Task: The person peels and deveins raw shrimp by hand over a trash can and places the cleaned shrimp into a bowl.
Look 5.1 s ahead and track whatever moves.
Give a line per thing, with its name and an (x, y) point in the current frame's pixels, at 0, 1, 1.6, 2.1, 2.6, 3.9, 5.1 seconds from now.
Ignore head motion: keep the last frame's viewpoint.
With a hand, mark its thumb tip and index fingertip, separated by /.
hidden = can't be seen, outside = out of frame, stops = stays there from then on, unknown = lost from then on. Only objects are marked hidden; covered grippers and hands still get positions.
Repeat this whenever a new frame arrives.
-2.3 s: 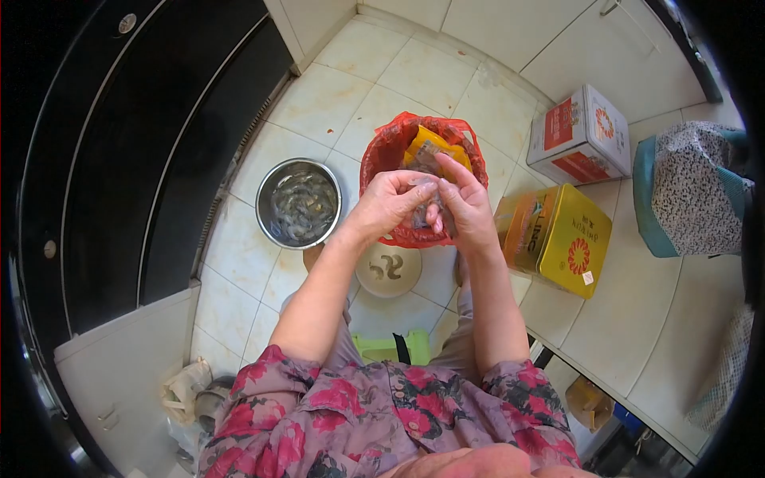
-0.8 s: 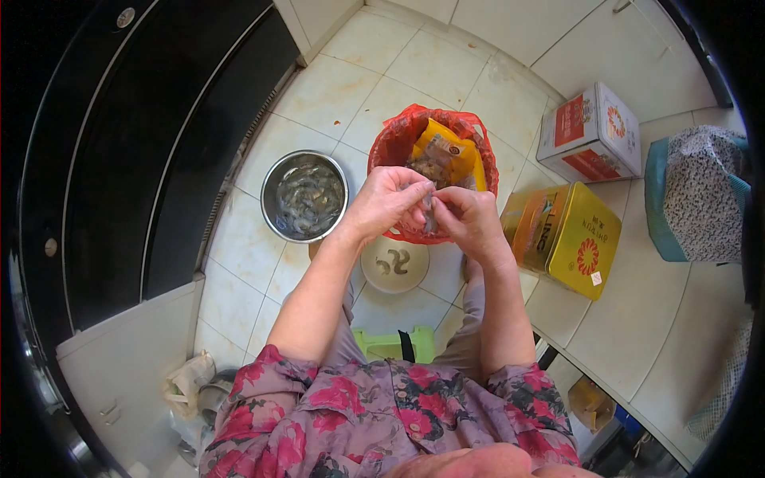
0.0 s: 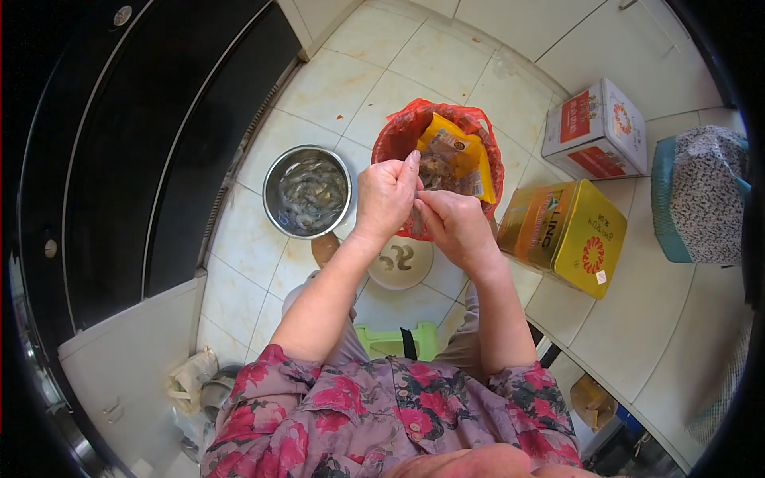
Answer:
raw grey shrimp: (417, 208) (426, 209) (427, 211) (444, 197) (433, 204) (440, 214) (421, 162)
left hand: (419, 155)/(417, 188) (426, 160)/(426, 188) (434, 165)/(434, 184) (437, 192)/(442, 180) (427, 212)/(429, 200) (432, 223)/(439, 211) (402, 161)/(411, 151)
right hand: (420, 205)/(426, 209) (431, 198)/(430, 195) (432, 193)/(428, 204) (452, 182)/(446, 187) (441, 188)/(437, 196) (447, 209)/(446, 214) (458, 172)/(457, 179)

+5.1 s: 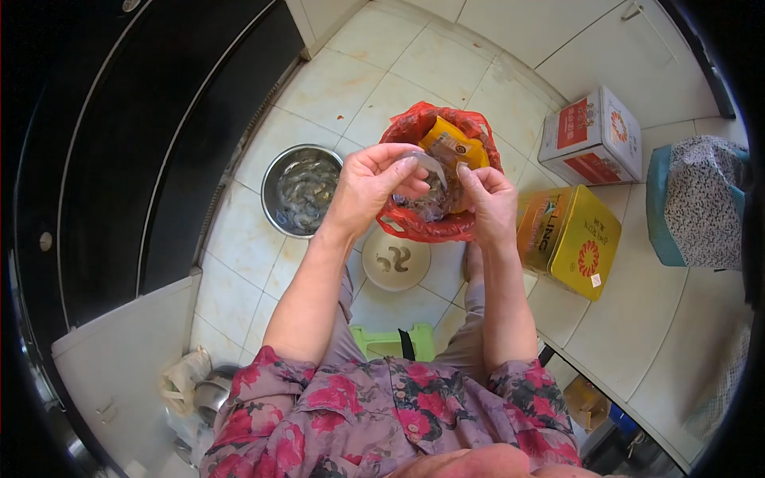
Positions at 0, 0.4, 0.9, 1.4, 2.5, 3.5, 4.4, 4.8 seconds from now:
raw grey shrimp: (430, 164) (432, 172) (425, 186) (434, 190) (435, 188) (422, 195) (426, 199) (430, 194)
left hand: (412, 162)/(421, 153) (416, 166)/(428, 163) (427, 191)/(436, 188) (434, 188)/(444, 185) (432, 181)/(440, 182) (424, 197)/(434, 199) (429, 202)/(438, 201) (433, 194)/(437, 194)
right hand: (463, 175)/(463, 182) (458, 175)/(458, 164) (437, 192)/(439, 188) (448, 189)/(449, 187) (444, 194)/(442, 182) (434, 202)/(435, 192) (438, 199)/(444, 203) (444, 195)/(445, 190)

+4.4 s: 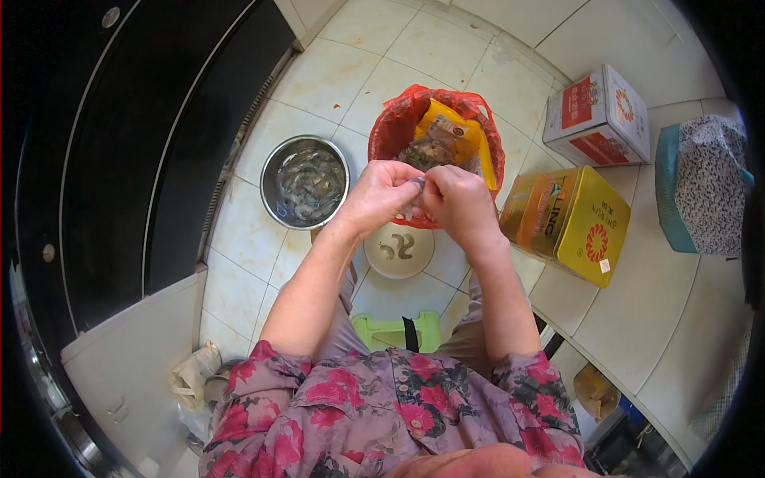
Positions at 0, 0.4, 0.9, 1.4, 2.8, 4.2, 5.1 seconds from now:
raw grey shrimp: (418, 184) (422, 178) (417, 180) (426, 180) (407, 158) (423, 182) (428, 189)
left hand: (421, 187)/(432, 186) (424, 179)/(429, 178) (419, 181)/(422, 181) (427, 181)/(434, 176) (412, 161)/(408, 125) (420, 181)/(423, 174) (427, 200)/(431, 187)
right hand: (431, 183)/(438, 187) (437, 179)/(438, 174) (429, 188)/(430, 180) (442, 179)/(439, 179) (464, 158)/(459, 147) (438, 184)/(439, 179) (442, 178)/(437, 180)

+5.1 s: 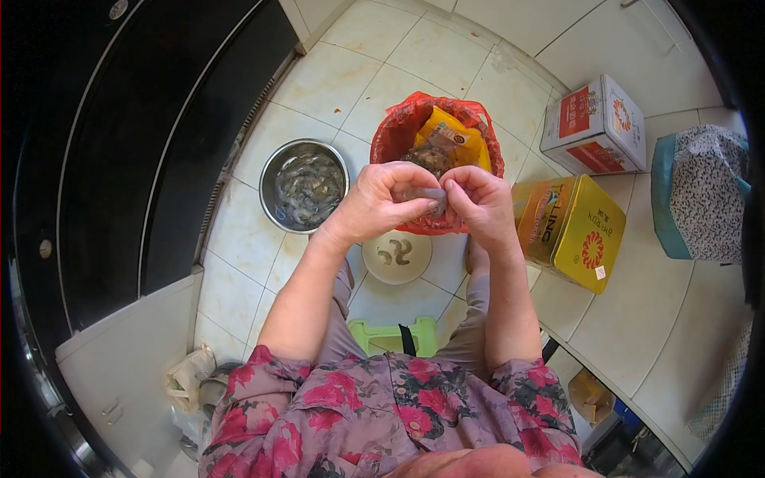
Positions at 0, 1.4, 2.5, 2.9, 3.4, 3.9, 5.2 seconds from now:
raw grey shrimp: (433, 196) (430, 208) (428, 207) (428, 209) (423, 212) (431, 192) (433, 184)
left hand: (431, 206)/(436, 194) (424, 208)/(430, 198) (428, 213)/(434, 198) (426, 212)/(431, 202) (418, 216)/(424, 208) (423, 196)/(426, 185) (434, 170)/(436, 170)
right hand: (446, 185)/(441, 188) (441, 205)/(439, 205) (438, 203)/(435, 210) (438, 204)/(435, 210) (430, 211)/(428, 216) (439, 183)/(436, 186) (449, 168)/(444, 167)

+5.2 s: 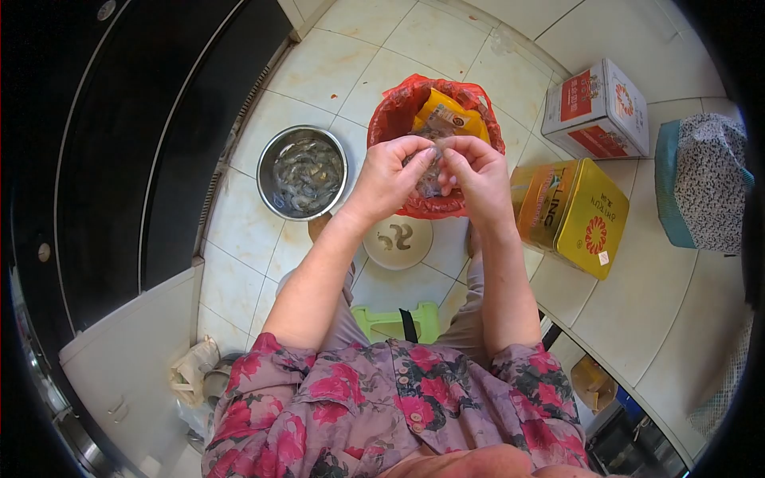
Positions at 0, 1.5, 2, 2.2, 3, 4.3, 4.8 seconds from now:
raw grey shrimp: (432, 166) (418, 152) (440, 152) (452, 156) (444, 176) (436, 173) (444, 163)
left hand: (432, 152)/(434, 152) (418, 138)/(429, 146) (429, 131)/(447, 121) (444, 137)/(461, 126) (442, 169)/(442, 166) (433, 161)/(436, 165) (441, 158)/(445, 162)
right hand: (448, 149)/(443, 149) (475, 147)/(474, 148) (458, 158)/(458, 141) (461, 162)/(462, 153) (450, 174)/(453, 171) (441, 166)/(445, 172) (450, 164)/(450, 162)

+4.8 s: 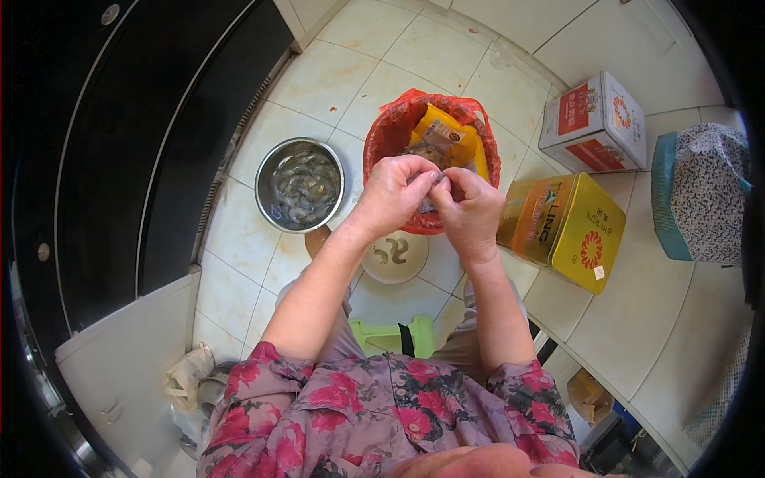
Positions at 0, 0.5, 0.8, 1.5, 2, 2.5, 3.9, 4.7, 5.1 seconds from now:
raw grey shrimp: (438, 180) (437, 180) (437, 184) (426, 182) (422, 186) (426, 192) (425, 198) stops
left hand: (435, 175)/(438, 179) (435, 174)/(439, 176) (435, 176)/(440, 182) (421, 168)/(422, 169) (429, 182)/(427, 180) (432, 190)/(429, 188) (426, 195)/(427, 191) (418, 189)/(423, 187) (418, 190)/(423, 187)
right hand: (443, 182)/(444, 180) (444, 178)/(440, 175) (445, 182)/(438, 179) (457, 173)/(451, 165) (432, 189)/(429, 185) (437, 186)/(438, 184) (433, 198)/(433, 186) (433, 190)/(425, 190) (435, 191)/(425, 192)

